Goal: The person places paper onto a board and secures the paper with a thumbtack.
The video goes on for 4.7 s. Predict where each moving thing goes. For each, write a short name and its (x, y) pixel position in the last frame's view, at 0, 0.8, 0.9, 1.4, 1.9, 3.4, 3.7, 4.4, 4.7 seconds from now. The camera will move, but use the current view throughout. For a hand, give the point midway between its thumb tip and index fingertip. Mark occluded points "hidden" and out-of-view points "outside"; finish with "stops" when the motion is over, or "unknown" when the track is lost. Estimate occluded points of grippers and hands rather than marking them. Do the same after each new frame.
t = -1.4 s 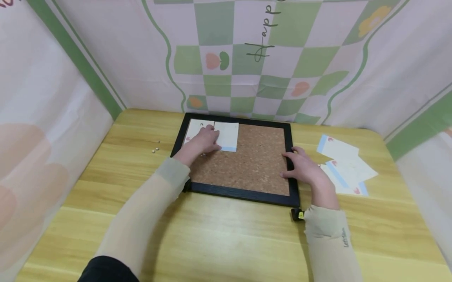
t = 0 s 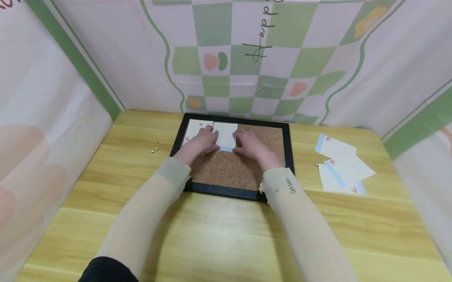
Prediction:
left hand: (228, 141) (220, 137) (211, 137) (173, 138) (164, 150) (166, 150) (166, 150) (163, 147) (163, 145)

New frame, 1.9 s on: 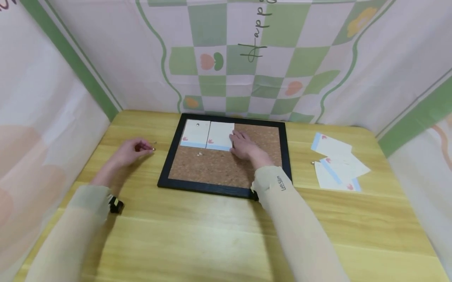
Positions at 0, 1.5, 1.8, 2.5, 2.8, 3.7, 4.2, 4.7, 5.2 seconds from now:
small metal thumbtack: hidden hidden hidden hidden hidden hidden (165, 143) (173, 140) (187, 138)
left hand: (161, 150) (164, 150) (163, 150) (161, 147) (161, 145) (168, 142) (174, 141) (182, 137) (196, 137)

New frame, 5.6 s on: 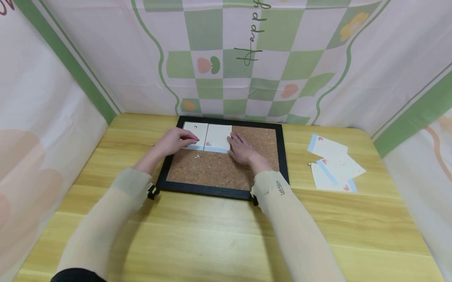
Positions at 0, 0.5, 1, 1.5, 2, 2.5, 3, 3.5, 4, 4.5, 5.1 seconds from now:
small metal thumbtack: (198, 141) (211, 138) (218, 131) (220, 129) (221, 129) (221, 129) (221, 129) hidden hidden hidden hidden
left hand: (207, 141) (220, 137) (227, 131) (230, 128) stops

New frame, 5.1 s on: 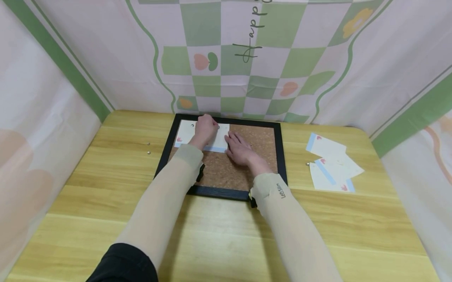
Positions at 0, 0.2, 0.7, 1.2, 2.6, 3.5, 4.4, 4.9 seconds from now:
left hand: (226, 126) (226, 126) (226, 127) (223, 128) (198, 134) (180, 146) stops

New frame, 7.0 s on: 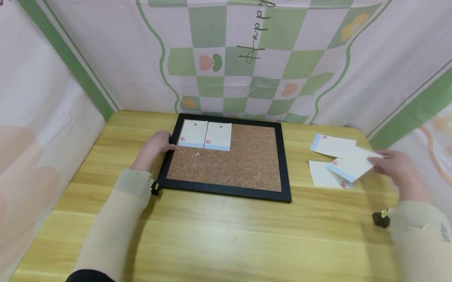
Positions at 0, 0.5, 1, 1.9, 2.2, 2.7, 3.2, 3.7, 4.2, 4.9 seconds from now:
white note paper with blue stripe: hidden hidden (351, 155) (301, 144) (285, 143) (259, 144) (250, 142) (245, 140) stops

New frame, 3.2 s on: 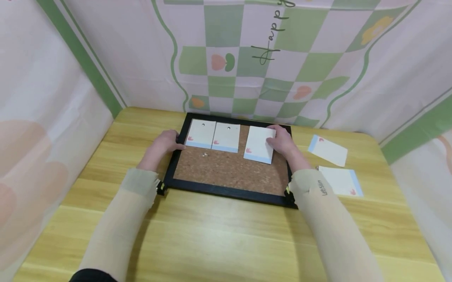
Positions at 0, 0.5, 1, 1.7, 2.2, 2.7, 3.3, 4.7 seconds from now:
white note paper with blue stripe: (260, 145) (255, 143) (252, 142) (252, 141) (252, 141) (252, 140) (252, 141) hidden
left hand: (191, 142) (191, 142) (191, 142) (191, 142) (191, 141) (191, 141) (191, 141) (178, 129)
right hand: (278, 133) (271, 131) (268, 130) (269, 129) (265, 136) (264, 143) (263, 143) unknown

